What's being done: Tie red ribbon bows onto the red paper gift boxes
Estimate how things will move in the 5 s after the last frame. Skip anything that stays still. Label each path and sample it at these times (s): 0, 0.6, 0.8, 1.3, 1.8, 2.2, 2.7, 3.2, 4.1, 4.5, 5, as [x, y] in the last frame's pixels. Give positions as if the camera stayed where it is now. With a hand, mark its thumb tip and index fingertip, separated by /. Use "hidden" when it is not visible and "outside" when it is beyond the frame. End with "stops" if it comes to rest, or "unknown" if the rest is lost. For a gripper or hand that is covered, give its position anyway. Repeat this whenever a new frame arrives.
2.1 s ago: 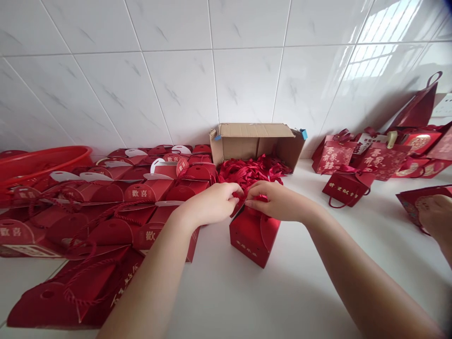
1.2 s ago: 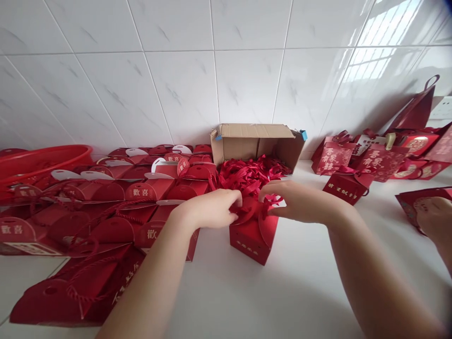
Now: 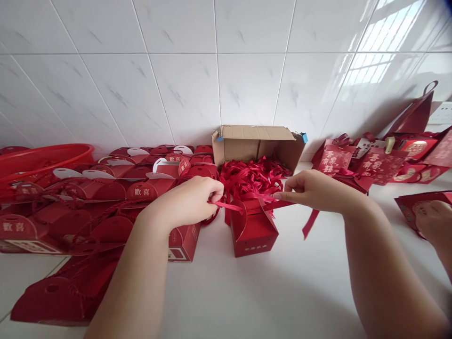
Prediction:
red satin ribbon: [253, 204] [256, 207] [258, 207] [259, 204] [259, 207] [261, 205] [259, 204] [256, 210] [263, 168] [256, 180] [261, 173]
left hand: [209, 209]/[208, 208] [208, 204]/[210, 201] [204, 196]/[207, 194] [205, 166]/[207, 164] [224, 149]/[231, 138] [237, 151]/[219, 105] [241, 139]/[240, 132] [236, 137]/[239, 119] [264, 166]/[254, 140] [253, 161]/[251, 142] [229, 158]/[236, 151]
right hand: [274, 196]/[298, 203] [278, 207]/[306, 214] [293, 197]/[316, 205] [318, 138]/[292, 153] [343, 124]/[293, 125] [323, 137]/[302, 126] [324, 141]/[306, 121] [320, 142]/[310, 121] [272, 170]/[261, 162] [277, 176]/[255, 181] [301, 174]/[290, 168]

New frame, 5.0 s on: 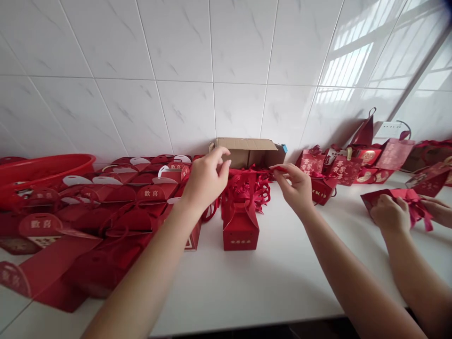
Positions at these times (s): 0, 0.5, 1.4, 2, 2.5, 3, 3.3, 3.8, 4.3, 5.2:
small red gift box with gold emblem: [240, 227] [240, 227] [242, 231] [246, 234] [247, 236] stops
red satin ribbon: [249, 173] [242, 214] [241, 213] [246, 215] [258, 202] [245, 203] [245, 212] [242, 213] [244, 207] [245, 209]
left hand: [227, 163]/[232, 159] [189, 196]/[197, 194] [232, 216]/[225, 225] [235, 220]/[227, 217] [251, 201]/[246, 191] [242, 208]/[237, 197] [238, 214]/[228, 209] [237, 216]/[236, 221] [259, 190]/[256, 202] [248, 218]/[242, 210]
right hand: [276, 174]/[269, 170] [295, 206]/[293, 202] [257, 212]/[268, 221] [269, 206]/[275, 220] [273, 203]/[272, 211] [250, 205]/[254, 212] [250, 209]/[250, 214] [248, 214]/[246, 215] [245, 217]/[245, 220] [249, 210]/[254, 212]

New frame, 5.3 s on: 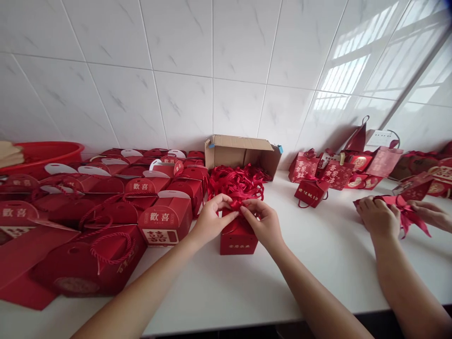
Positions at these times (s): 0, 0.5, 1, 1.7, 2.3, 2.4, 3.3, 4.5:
small red gift box with gold emblem: [239, 235] [238, 236] [237, 238] [236, 245] stops
red satin ribbon: [237, 205] [238, 206] [240, 209] [242, 221] [240, 220] [240, 220] [244, 227] [244, 221]
left hand: [239, 213]/[234, 206] [237, 210]/[232, 206] [236, 214]/[234, 206] [234, 218]/[234, 204] [234, 215]/[240, 202] [233, 216]/[239, 204] [236, 221]/[234, 224] [246, 214]/[234, 218]
right hand: [242, 208]/[242, 206] [241, 212]/[240, 215] [242, 209]/[239, 214] [255, 226]/[249, 217] [247, 217]/[237, 211] [250, 214]/[234, 215] [251, 225]/[234, 233] [250, 213]/[247, 210]

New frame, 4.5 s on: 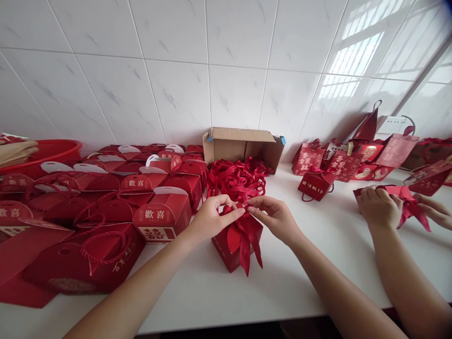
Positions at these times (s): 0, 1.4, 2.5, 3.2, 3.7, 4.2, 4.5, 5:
small red gift box with gold emblem: [236, 242] [238, 242] [235, 232] [300, 175] stops
red satin ribbon: [243, 217] [240, 216] [240, 200] [303, 165] stops
red gift box with rounded flaps: [162, 217] [162, 217] [162, 217] [162, 217] [166, 214] [216, 230] [217, 224] [215, 226]
red satin ribbon: hidden hidden hidden hidden hidden hidden [283, 159] [231, 203]
left hand: [245, 210]/[232, 215] [243, 216]/[235, 221] [227, 208]/[224, 213] [224, 208]/[223, 195] [185, 220]/[170, 192] [215, 238]/[220, 201] [220, 237]/[226, 213] [215, 237]/[224, 214]
right hand: [249, 210]/[246, 207] [255, 207]/[257, 201] [226, 274]/[239, 228] [283, 222]/[284, 212] [257, 216]/[257, 209] unknown

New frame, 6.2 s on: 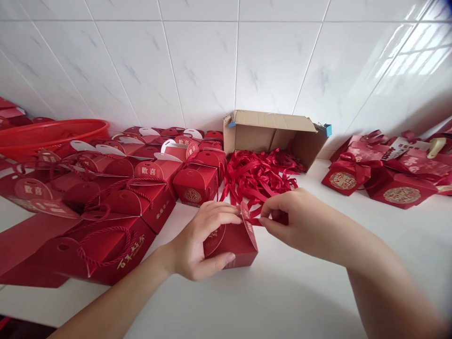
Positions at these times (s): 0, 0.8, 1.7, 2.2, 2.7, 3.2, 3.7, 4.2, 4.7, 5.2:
red gift box with rounded flaps: [230, 239] [230, 240] [229, 239] [232, 235] [229, 233] [230, 246] [230, 252] [231, 256] [244, 258] [245, 258]
red satin ribbon: [257, 221] [257, 216] [256, 221] [261, 235] [267, 250] [274, 267] [262, 276] [262, 279] [236, 215] [254, 215]
left hand: [230, 256]/[245, 225] [230, 256]/[246, 224] [223, 262]/[234, 204] [230, 232]/[227, 198] [213, 208]/[223, 191] [216, 219]/[227, 199] [210, 215]/[221, 210] [219, 212]/[221, 226] [203, 221]/[200, 227] [230, 224]/[222, 227]
right hand: [271, 220]/[278, 235] [262, 216]/[268, 229] [241, 206]/[229, 202] unknown

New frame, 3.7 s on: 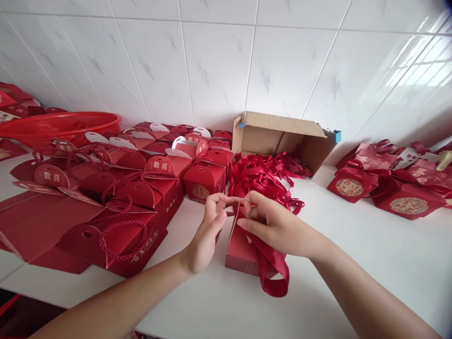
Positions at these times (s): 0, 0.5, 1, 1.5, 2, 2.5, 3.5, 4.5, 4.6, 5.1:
red gift box with rounded flaps: [245, 245] [246, 249] [255, 253] [255, 253] [257, 260] [256, 252] [255, 253] outside outside outside
red satin ribbon: [273, 271] [273, 273] [246, 212] [262, 214] [274, 219] [261, 219] [266, 219] [296, 259] [297, 261] [302, 269]
left hand: [223, 210]/[233, 206] [232, 207]/[233, 221] [211, 216]/[209, 222] [241, 219]/[232, 223] [218, 211]/[211, 214] [214, 263]/[221, 243] [194, 189]/[207, 184] [274, 79]/[266, 103] unknown
right hand: [241, 221]/[252, 220] [237, 224]/[246, 221] [272, 201]/[264, 204] [283, 225]/[270, 215] [364, 208]/[335, 188] [297, 275]/[278, 258] [351, 214]/[349, 218] [416, 136]/[387, 127] [426, 134]/[385, 129] unknown

